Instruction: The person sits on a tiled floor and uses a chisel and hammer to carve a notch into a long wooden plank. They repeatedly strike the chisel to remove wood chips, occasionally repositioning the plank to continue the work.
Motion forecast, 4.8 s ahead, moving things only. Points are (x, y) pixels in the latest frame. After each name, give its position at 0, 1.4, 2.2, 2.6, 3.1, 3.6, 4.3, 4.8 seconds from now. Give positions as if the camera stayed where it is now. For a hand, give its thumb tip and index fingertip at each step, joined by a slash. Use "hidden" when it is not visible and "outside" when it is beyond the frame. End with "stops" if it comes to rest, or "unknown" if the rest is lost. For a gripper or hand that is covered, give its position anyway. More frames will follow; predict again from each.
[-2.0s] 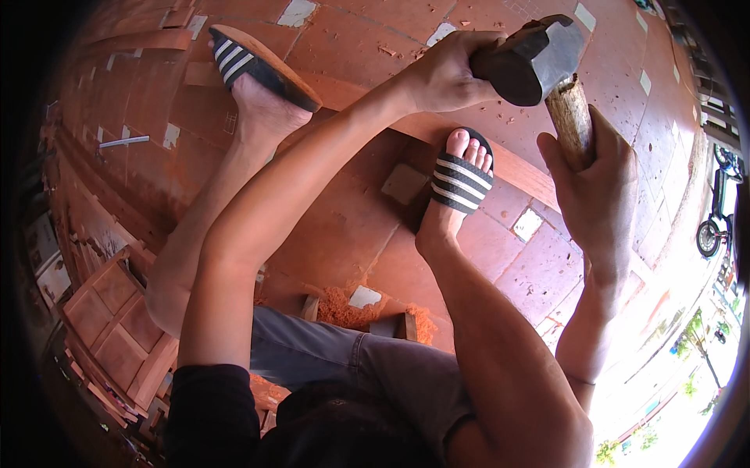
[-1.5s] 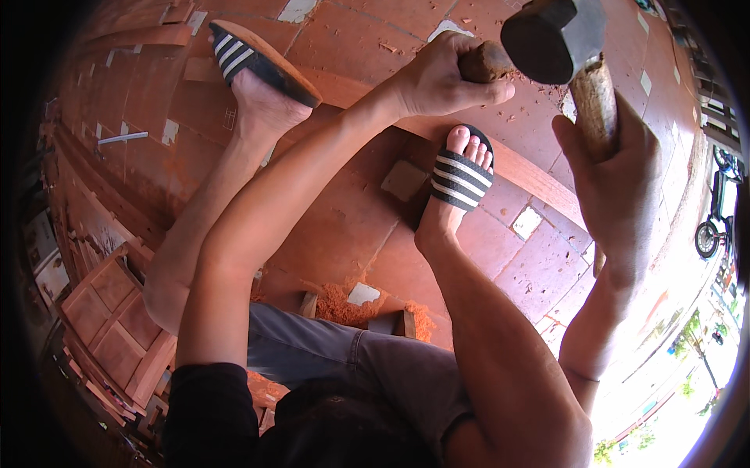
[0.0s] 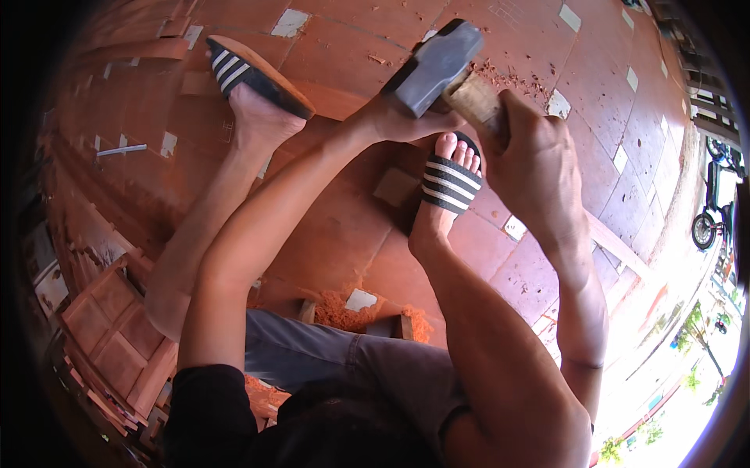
steel hammer with wooden handle: (473, 99) (523, 92) (486, 101) (470, 100) (466, 93) (502, 95) (466, 100) (495, 84)
wood-handled chisel: hidden (455, 67) hidden hidden hidden (407, 76) (398, 75) (391, 75)
left hand: (460, 126)/(463, 73) (494, 92)/(484, 85) (457, 107)/(448, 92) (451, 116)/(451, 81) (441, 119)/(442, 75) (449, 100)/(444, 89) (444, 114)/(439, 85) (443, 105)/(436, 87)
right hand: (486, 127)/(499, 120) (517, 119)/(531, 112) (495, 123)/(512, 113) (489, 127)/(501, 117) (491, 117)/(506, 112) (503, 127)/(519, 114) (484, 128)/(496, 115) (505, 115)/(522, 99)

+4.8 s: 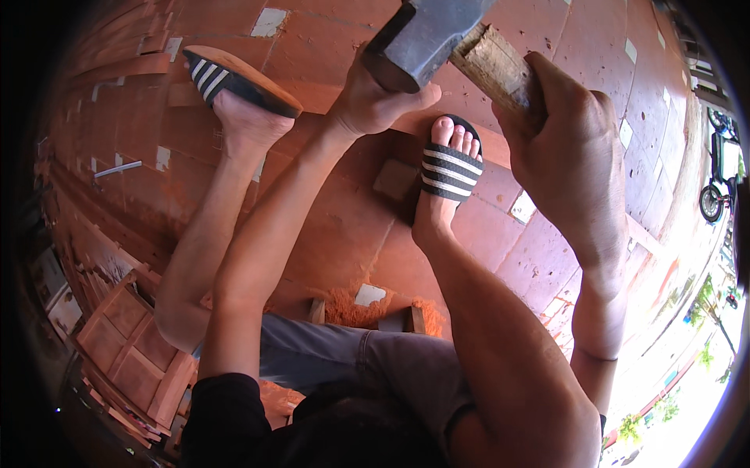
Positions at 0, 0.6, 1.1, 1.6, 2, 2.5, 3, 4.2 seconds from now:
steel hammer with wooden handle: (490, 68) (506, 71) (462, 94) (474, 86) (498, 90) (491, 83) (431, 98) (580, 112)
wood-handled chisel: (377, 68) (375, 57) (391, 43) (405, 31) (392, 45) hidden hidden (476, 53)
left hand: (436, 95)/(427, 76) (417, 71)/(408, 69) (446, 104)/(438, 59) (439, 45)/(436, 31) (428, 66)/(414, 62) (431, 82)/(423, 65) (419, 120)/(417, 69) (504, 70)/(478, 67)
right hand: (504, 102)/(521, 82) (512, 106)/(529, 79) (486, 117)/(503, 106) (496, 123)/(511, 111) (500, 127)/(519, 101) (489, 124)/(511, 78) (472, 121)/(482, 113) (556, 121)/(571, 120)

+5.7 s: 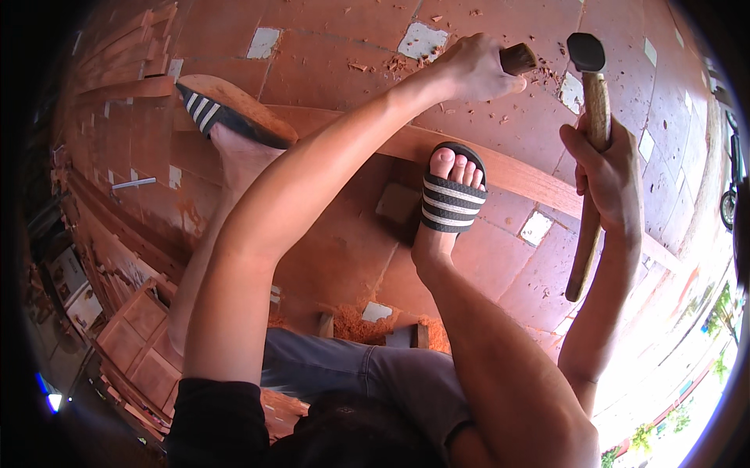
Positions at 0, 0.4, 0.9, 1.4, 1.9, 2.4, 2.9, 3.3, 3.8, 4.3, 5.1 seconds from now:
steel hammer with wooden handle: (598, 126) (558, 130) (572, 127) (584, 122) (560, 130) (524, 63) (536, 53) stops
wood-handled chisel: (486, 73) (477, 86) (468, 63) (467, 82) (448, 26) (420, 32) (500, 43) (497, 54) stops
long notched wooden plank: (415, 144) (415, 144) (415, 144) (415, 144) (415, 144) (415, 144) (415, 144) (415, 144) (433, 150) (432, 154) (422, 162)
left hand: (514, 87)/(489, 76) (505, 97)/(480, 86) (515, 74)/(491, 69) (502, 93)/(476, 83) (497, 35)/(478, 26) (451, 83)/(458, 82) (475, 89)/(481, 95) (183, 94)/(201, 58) (297, 139)/(305, 96) (309, 153)/(312, 128) (286, 150)/(282, 130)
right hand: (560, 126)/(575, 137) (528, 128)/(543, 139) (541, 130)/(557, 141) (545, 123)/(559, 134) (534, 133)/(551, 138) (515, 67)/(525, 49) (551, 136)/(565, 128) (532, 217)/(546, 210) (530, 227)/(544, 219) (535, 205)/(529, 204) (608, 225)/(590, 193)

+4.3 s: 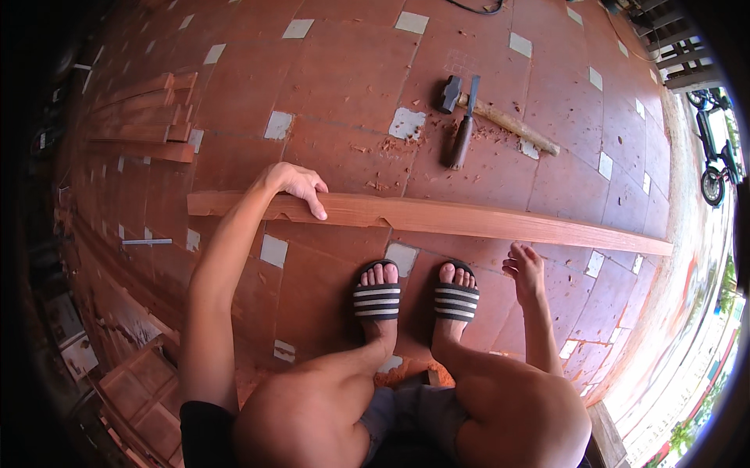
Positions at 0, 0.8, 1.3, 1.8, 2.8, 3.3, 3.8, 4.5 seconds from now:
steel hammer with wooden handle: (492, 115) (492, 115) (492, 115) (492, 115) (492, 115) (490, 133) (489, 147) (531, 175)
wood-handled chisel: (466, 124) (466, 124) (466, 124) (466, 124) (479, 127) (432, 113) (356, 124) (398, 181)
long notched wooden plank: (422, 216) (416, 223) (413, 226) (416, 228) (436, 221) stops
left hand: (321, 222)/(319, 203) (306, 218)/(305, 201) (297, 210)/(299, 213) (297, 211)/(301, 214) (374, 217)/(374, 181) (443, 131)/(449, 90) (414, 130)/(402, 139) (424, 175)/(413, 184)
right hand: (513, 244)/(508, 246) (578, 243)/(558, 221) (417, 302)/(416, 286) (445, 282)/(445, 271) (464, 142)/(483, 150) (458, 122)/(464, 90) (473, 136)/(479, 127) (504, 178)/(522, 182)

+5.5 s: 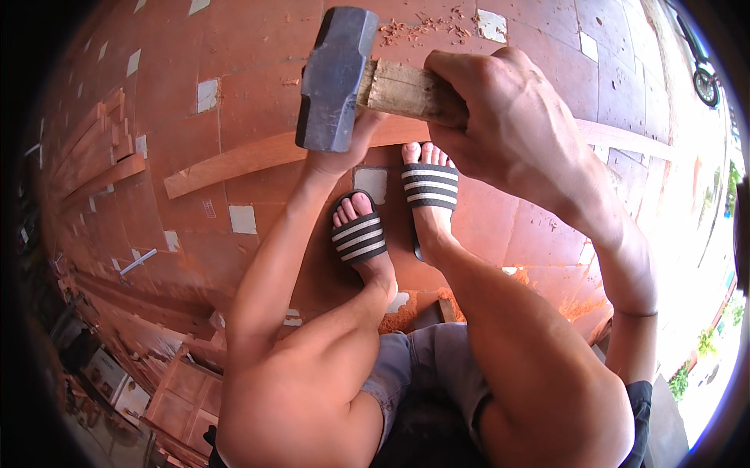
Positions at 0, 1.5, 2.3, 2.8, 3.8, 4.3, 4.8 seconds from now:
steel hammer with wooden handle: (404, 90) outside stops
wood-handled chisel: hidden (367, 17) outside stops
long notched wooden plank: (404, 130) (404, 130) (485, 127) (498, 129) hidden hidden (325, 179)
left hand: (380, 108)/(372, 89) (383, 68)/(383, 72) (311, 172)/(313, 127) (290, 172)/(280, 144) unknown
right hand: (449, 112)/(452, 87) (449, 22)/(452, 12) (545, 108)/(544, 139) (580, 130)/(553, 116) unknown

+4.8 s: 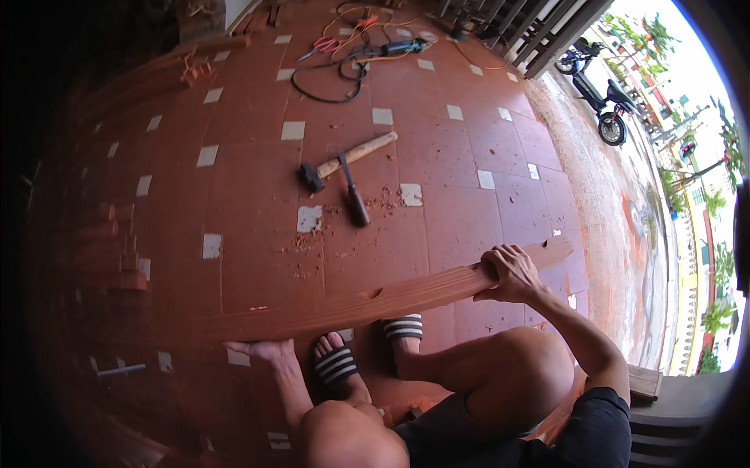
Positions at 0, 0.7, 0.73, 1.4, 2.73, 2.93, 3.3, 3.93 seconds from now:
steel hammer with wooden handle: (346, 158) (346, 158) (346, 158) (346, 158) (367, 157) (336, 159) (371, 72) hidden
wood-handled chisel: (354, 194) (354, 194) (354, 194) (354, 194) (267, 249) (236, 246) (223, 224) (224, 227)
long notched wooden plank: (322, 316) (267, 321) (259, 317) (284, 300) (278, 294) stops
left hand: (223, 342)/(239, 306) (226, 349)/(205, 342) (228, 346)/(207, 329) (252, 320)/(247, 296) (271, 248)/(265, 243) (256, 234)/(245, 245) (237, 206)/(235, 226) (240, 202)/(238, 221)
right hand: (480, 299)/(487, 261) (398, 288)/(392, 272) (394, 287)/(388, 271) (417, 276)/(414, 260) (327, 183)/(339, 170) (329, 162)/(338, 153) (401, 51)/(411, 54) (386, 60)/(396, 34)

